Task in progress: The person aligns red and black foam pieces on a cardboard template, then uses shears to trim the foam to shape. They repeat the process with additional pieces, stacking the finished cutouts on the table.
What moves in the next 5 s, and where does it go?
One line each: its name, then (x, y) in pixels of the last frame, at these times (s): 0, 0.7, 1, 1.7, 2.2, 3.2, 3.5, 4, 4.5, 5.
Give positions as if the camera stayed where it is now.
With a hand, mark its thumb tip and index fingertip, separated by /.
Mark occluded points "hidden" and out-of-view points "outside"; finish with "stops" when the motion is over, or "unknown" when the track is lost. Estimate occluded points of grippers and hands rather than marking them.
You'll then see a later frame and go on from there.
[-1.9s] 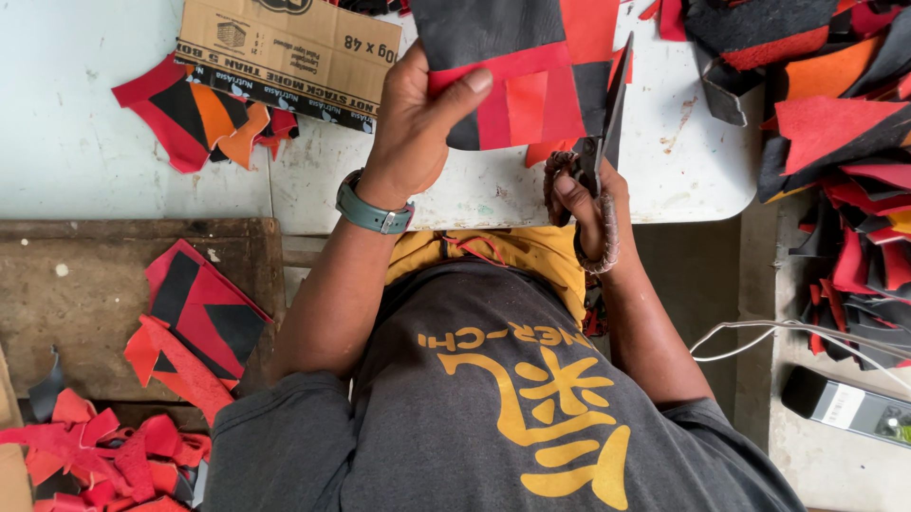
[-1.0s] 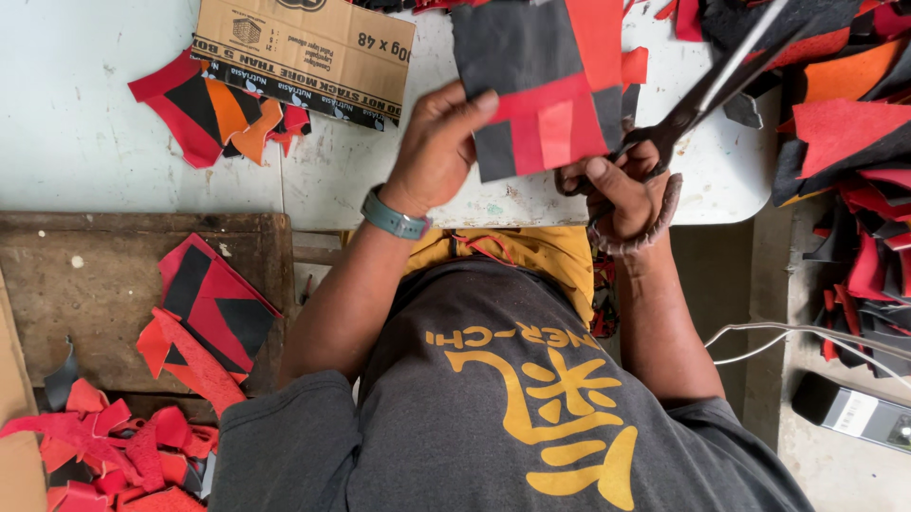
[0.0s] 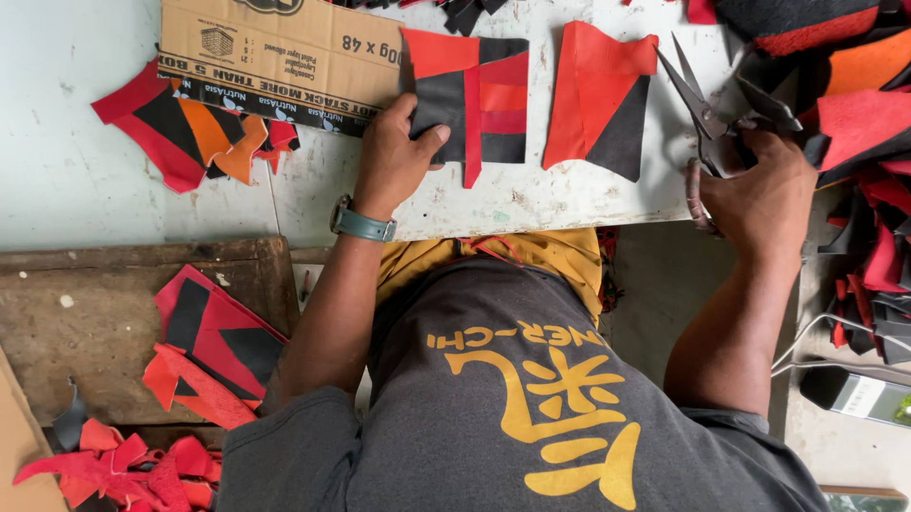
metal shears with wrapped handle: (709, 125) (686, 112) (707, 112) (700, 116) stops
black and red striped patchwork piece: (470, 100) (493, 107) (493, 107) (496, 101) (493, 96) (490, 89) (482, 172) stops
orange-red piece with black triangle: (601, 100) (601, 100) (601, 100) (601, 94) (598, 100) (592, 95) (573, 39) stops
printed cardboard template: (282, 60) (282, 60) (295, 64) (288, 73) (288, 73) (288, 73) (288, 73) (296, 73) (276, 70) (542, 103)
left hand: (445, 131)/(435, 116) (367, 102)/(323, 68) (280, 75)/(179, 18) (497, 170)/(490, 114) (509, 169)/(540, 134) (503, 163)/(536, 130) (346, 78)/(285, 26) (268, 66)/(200, 34) (135, 37)/(114, 23) (444, 100)/(430, 93)
right hand: (697, 174)/(735, 142) (654, 158)/(687, 110) (705, 158)/(725, 112) (602, 169)/(595, 143) (617, 175)/(624, 146) (574, 168)/(589, 122) (645, 159)/(663, 120) (670, 158)/(689, 124) (685, 137)/(689, 115) (634, 145)/(647, 130)

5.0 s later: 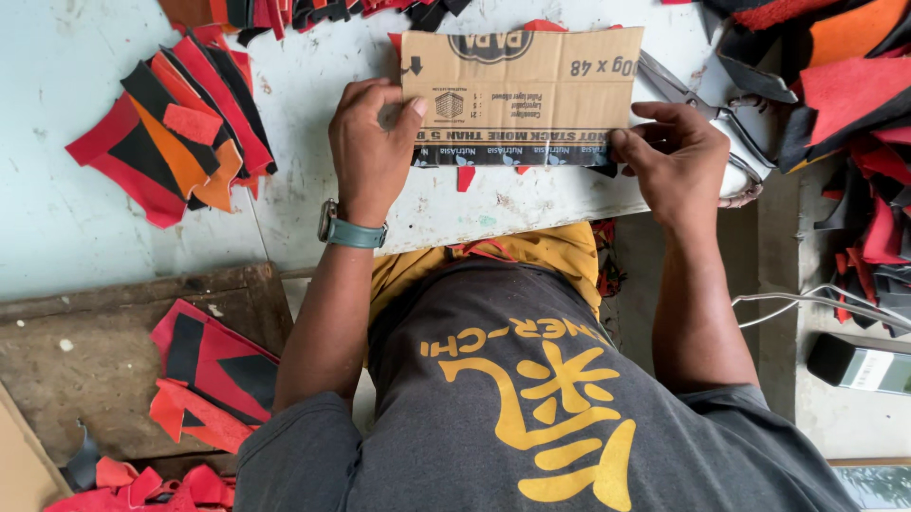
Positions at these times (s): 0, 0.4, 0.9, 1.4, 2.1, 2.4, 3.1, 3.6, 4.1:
left hand: (420, 103)/(405, 97) (426, 113)/(402, 100) (415, 114)/(415, 87) (423, 111)/(412, 78) (432, 141)/(410, 99) (429, 148)/(402, 88) (466, 106)/(483, 107) (493, 127)/(510, 76) (486, 176)/(530, 80)
right hand: (620, 131)/(632, 114) (609, 131)/(626, 110) (621, 122)/(638, 99) (622, 116)/(633, 100) (617, 125)/(620, 90) (607, 140)/(600, 88) (624, 108)/(605, 70) (638, 100)/(623, 46) (605, 181)/(629, 146)

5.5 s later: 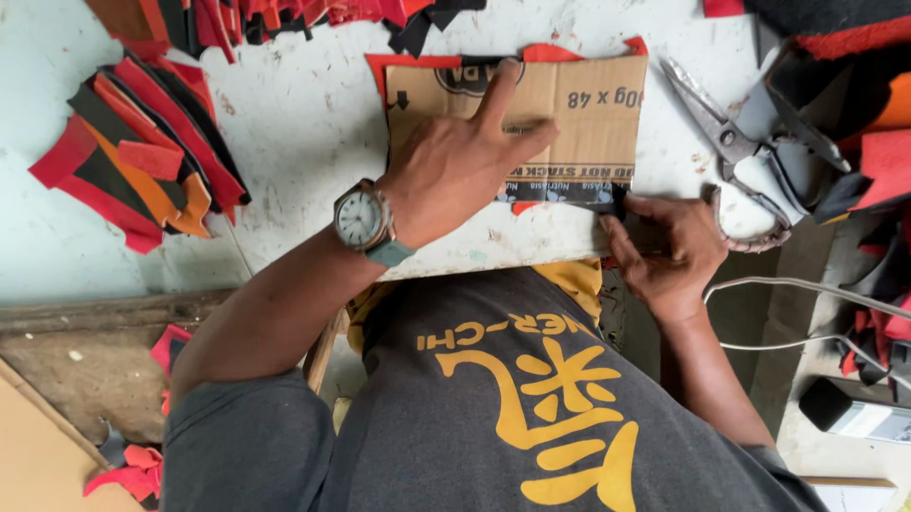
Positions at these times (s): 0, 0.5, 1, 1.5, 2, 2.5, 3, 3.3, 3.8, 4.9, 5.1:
printed cardboard template: (512, 131) (514, 125) (509, 138) (506, 147) (511, 132) (515, 132) (507, 163) (506, 141) (511, 132) (517, 117) (516, 119)
left hand: (490, 156)/(545, 122) (497, 156)/(551, 118) (513, 186)/(565, 138) (509, 190)/(557, 153) (502, 150)/(562, 119) (491, 163)/(534, 134) (508, 196)/(527, 163) (496, 200)/(526, 171) (497, 203)/(507, 133) (504, 173)/(502, 98) (503, 179)/(505, 102)
right hand: (613, 218)/(639, 208) (610, 215)/(636, 201) (612, 146)/(650, 88) (632, 162)/(647, 117) (639, 116)/(650, 58) (641, 122)/(662, 73) (616, 181)/(629, 166) (628, 106)/(654, 83) (612, 179)/(679, 108) (611, 216)/(667, 153) (612, 215)/(659, 155)

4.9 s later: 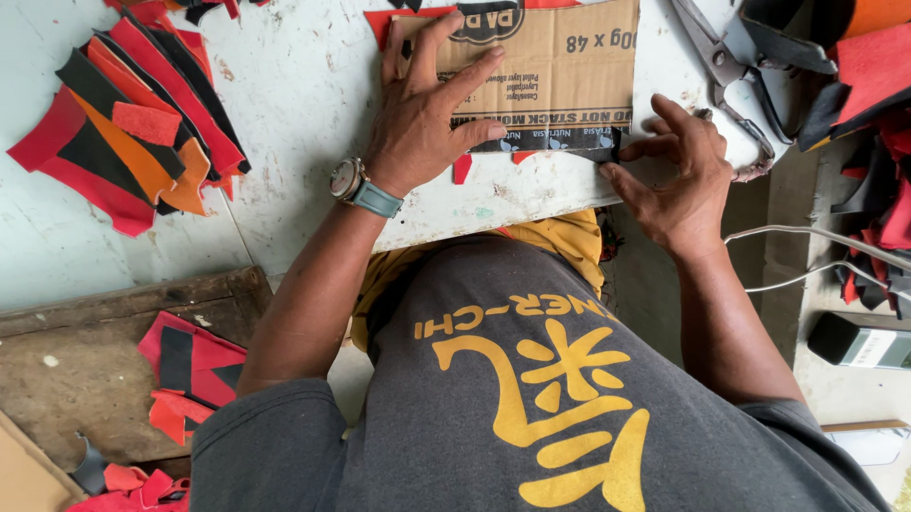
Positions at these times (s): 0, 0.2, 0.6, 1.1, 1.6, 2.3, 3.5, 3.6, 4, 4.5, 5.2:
printed cardboard template: (512, 78) (512, 78) (512, 75) (514, 76) (513, 74) (523, 64) (514, 70) (515, 71) (510, 87) (532, 90) (527, 89)
left hand: (502, 137)/(497, 60) (503, 142)/(501, 61) (484, 163)/(497, 58) (481, 160)/(495, 62) (482, 157)/(496, 59) (459, 92)/outside (448, 88)/(474, 8) (451, 83)/(503, 44) (531, 129)/(529, 108) (447, 104)/(468, 69) (423, 85)/(441, 25)
right hand: (609, 172)/(659, 98) (611, 171)/(651, 102) (609, 169)/(648, 101) (616, 166)/(653, 106) (619, 159)/(648, 108) (627, 146)/(642, 101) (617, 147)/(631, 114) (616, 150)/(632, 114) (613, 131)/(643, 95) (610, 106)/(642, 41) (607, 107)/(638, 43)

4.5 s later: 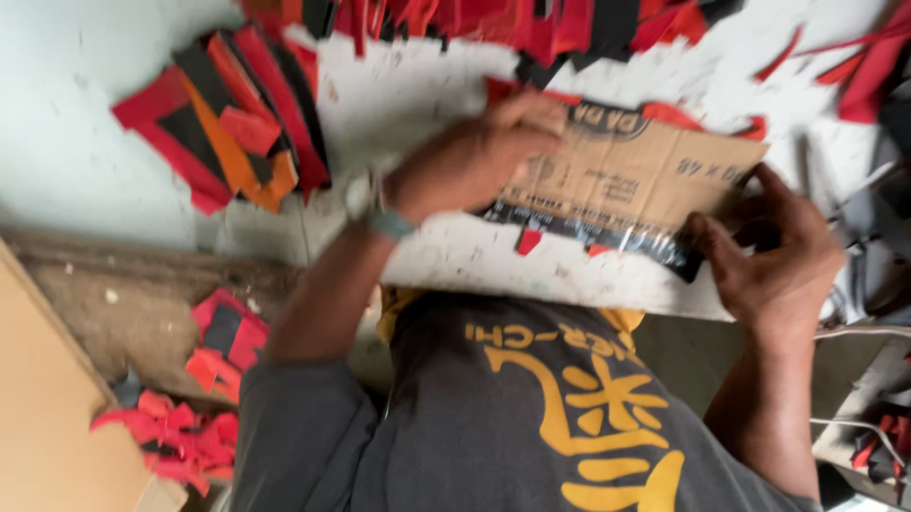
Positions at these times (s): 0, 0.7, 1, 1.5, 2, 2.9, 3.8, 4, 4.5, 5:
black and red striped patchwork piece: (528, 242) (528, 242) (528, 242) (528, 242) (528, 242) (528, 242) (528, 242) (528, 242) (528, 242) (576, 132)
printed cardboard template: (626, 182) (629, 168) (593, 181) (557, 221) (549, 192) (531, 134) (591, 106) (616, 90) (400, 130) (434, 190)
left hand: (537, 170)/(570, 145) (519, 141)/(558, 95) (572, 188)/(589, 165) (575, 226)/(632, 181) (587, 208)/(662, 172) (566, 240)/(657, 175) (573, 219)/(652, 155) (604, 200)/(635, 162) (464, 225)/(458, 195) (601, 94)/(613, 57)
right hand: (700, 219)/(758, 169) (695, 216)/(751, 165) (689, 223)/(779, 148) (668, 241)/(742, 184) (727, 218)/(764, 142) (669, 283)/(698, 241) (676, 275)/(684, 251) (682, 271)/(687, 245) (681, 265)/(697, 246) (642, 199)/(666, 135)

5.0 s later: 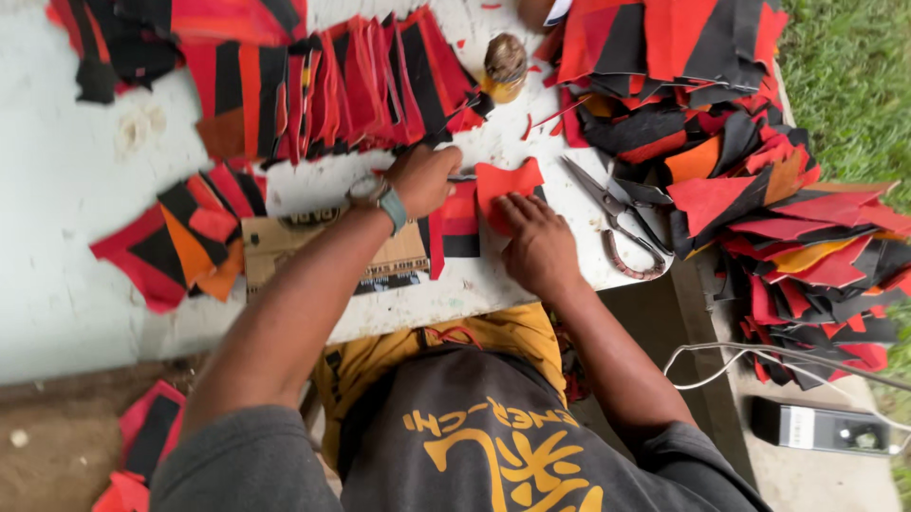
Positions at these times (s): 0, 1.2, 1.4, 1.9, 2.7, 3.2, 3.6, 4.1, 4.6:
black and red striped patchwork piece: (453, 216) (392, 245) (291, 228) (268, 111) hidden hidden hidden hidden hidden
orange-red piece with black triangle: (510, 192) (383, 187) (288, 167) hidden hidden hidden hidden hidden hidden
left hand: (459, 191)/(457, 169) (373, 225)/(356, 214) (271, 202)/(260, 191) (253, 75)/(255, 38) (216, 241)/(193, 230) (195, 224)/(194, 223) (224, 237)/(204, 225) (249, 260)/(189, 225) (207, 236)/(201, 229)
right hand: (512, 244)/(503, 196) (422, 239)/(412, 209) (348, 268)/(334, 233) (331, 197)/(302, 154) (343, 332)/(323, 283) (264, 299)/(241, 244) (280, 278)/(257, 236) (281, 281)/(257, 238) (278, 280)/(246, 240)

